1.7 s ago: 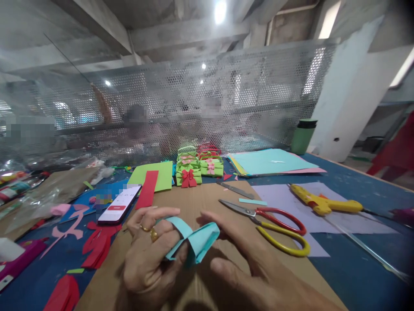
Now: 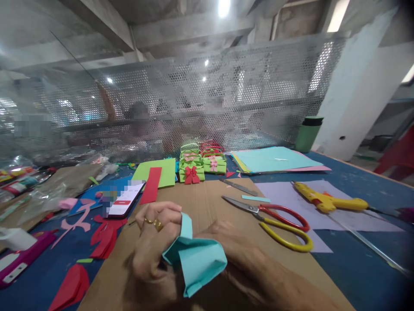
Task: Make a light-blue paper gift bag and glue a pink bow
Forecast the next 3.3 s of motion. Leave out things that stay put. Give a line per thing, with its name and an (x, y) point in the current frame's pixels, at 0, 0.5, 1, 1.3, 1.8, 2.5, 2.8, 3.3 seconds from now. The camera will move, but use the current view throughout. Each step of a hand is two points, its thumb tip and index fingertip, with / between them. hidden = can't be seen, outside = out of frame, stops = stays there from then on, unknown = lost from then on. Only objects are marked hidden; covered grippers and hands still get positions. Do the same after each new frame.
light-blue paper gift bag: (197, 259) (198, 241) (211, 242) (217, 242) (237, 226) (219, 203) (227, 205) (229, 210)
left hand: (189, 232)/(193, 237) (189, 231)/(194, 236) (204, 225)/(204, 237) (206, 223)/(208, 233) (231, 216)/(238, 221) (213, 195)/(217, 195) (218, 196)/(222, 200) (223, 203)/(230, 203)
right hand: (213, 260)/(192, 261) (221, 248)/(206, 226) (222, 228)/(217, 227) (232, 221)/(221, 222) (259, 212)/(251, 216) (279, 193)/(276, 202) (280, 194)/(275, 200) (321, 223)/(306, 227)

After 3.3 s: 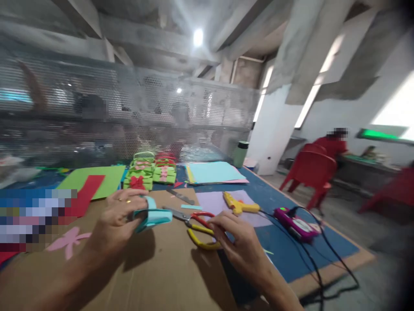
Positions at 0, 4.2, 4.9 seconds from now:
light-blue paper gift bag: (153, 216) (158, 222) (155, 228)
yellow hot glue gun: (237, 206) (223, 208) (221, 198)
left hand: (149, 210)/(155, 209) (153, 212)/(156, 221) (154, 212)/(157, 222)
right hand: (218, 221)/(209, 225) (221, 223)/(212, 216) (216, 211)/(209, 213)

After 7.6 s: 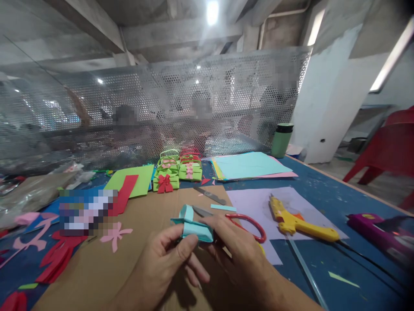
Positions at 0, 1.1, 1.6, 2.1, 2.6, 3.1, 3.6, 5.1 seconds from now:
light-blue paper gift bag: (193, 227) (194, 228) (194, 228) (192, 227) (196, 224) (191, 234) (190, 238) (190, 239)
left hand: (200, 235)/(207, 244) (197, 233)/(203, 247) (199, 234)/(206, 242) (194, 224)/(197, 237) (176, 215)/(180, 212) (180, 229)/(181, 227) (182, 229)/(181, 237) (179, 231)/(189, 238)

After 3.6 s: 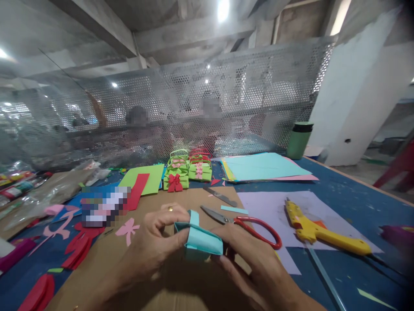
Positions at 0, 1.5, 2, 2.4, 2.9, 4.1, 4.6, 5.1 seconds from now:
light-blue paper gift bag: (201, 239) (202, 240) (207, 245) (208, 248) (206, 250) (205, 246) (209, 256) (196, 240)
left hand: (194, 230)/(192, 238) (191, 231)/(201, 239) (196, 235)/(209, 242) (195, 237)/(208, 245) (194, 236)/(204, 247) (199, 238)/(208, 248) (200, 242)/(209, 253) (193, 218)/(188, 227)
right hand: (222, 255)/(209, 251) (218, 245)/(206, 235) (220, 237)/(207, 236) (222, 248)/(210, 242) (221, 237)/(205, 238) (216, 241)/(207, 240) (211, 250)/(207, 240) (229, 225)/(224, 236)

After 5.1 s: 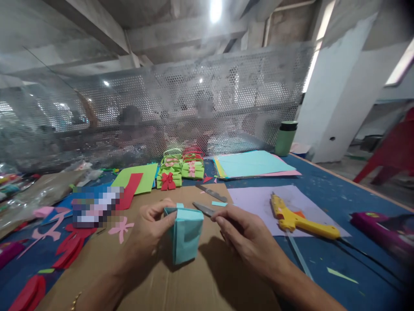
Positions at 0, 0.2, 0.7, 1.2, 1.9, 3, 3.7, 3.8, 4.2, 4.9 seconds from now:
light-blue paper gift bag: (186, 232) (175, 218) (171, 224) (198, 250) (171, 255) (175, 218) (181, 222) (182, 221) (192, 248) (188, 259)
left hand: (183, 212)/(179, 221) (172, 199)/(168, 202) (170, 202)/(168, 206) (195, 241)/(194, 253) (177, 232)/(181, 225) (118, 204)/(137, 180) (173, 223)/(177, 214) (175, 227)/(179, 218) (182, 245)/(184, 220) (170, 271)/(174, 251)
right hand: (217, 216)/(212, 227) (230, 205)/(224, 211) (264, 189)/(258, 188) (240, 231)/(238, 241) (198, 227)/(191, 230) (192, 221)/(200, 228) (213, 221)/(210, 208) (216, 212)/(213, 209) (212, 234)/(198, 226) (204, 266)/(191, 259)

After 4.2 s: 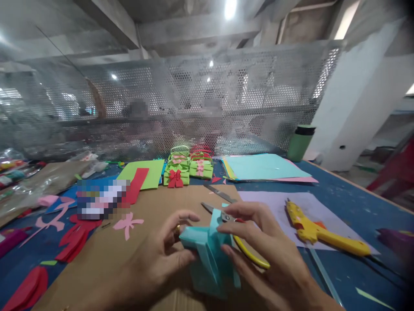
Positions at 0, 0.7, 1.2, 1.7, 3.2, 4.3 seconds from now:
light-blue paper gift bag: (210, 256) (208, 269) (220, 288) (223, 294) (211, 264) (229, 274)
left hand: (198, 250)/(197, 222) (184, 279)/(192, 259) (195, 303)/outside (196, 303)/outside (182, 283)/(192, 278) (222, 255)/(243, 260)
right hand: (233, 242)/(219, 232) (226, 279)/(213, 269) (225, 269)/(214, 272) (230, 276)/(219, 282) (225, 255)/(218, 257) (233, 262)/(226, 269)

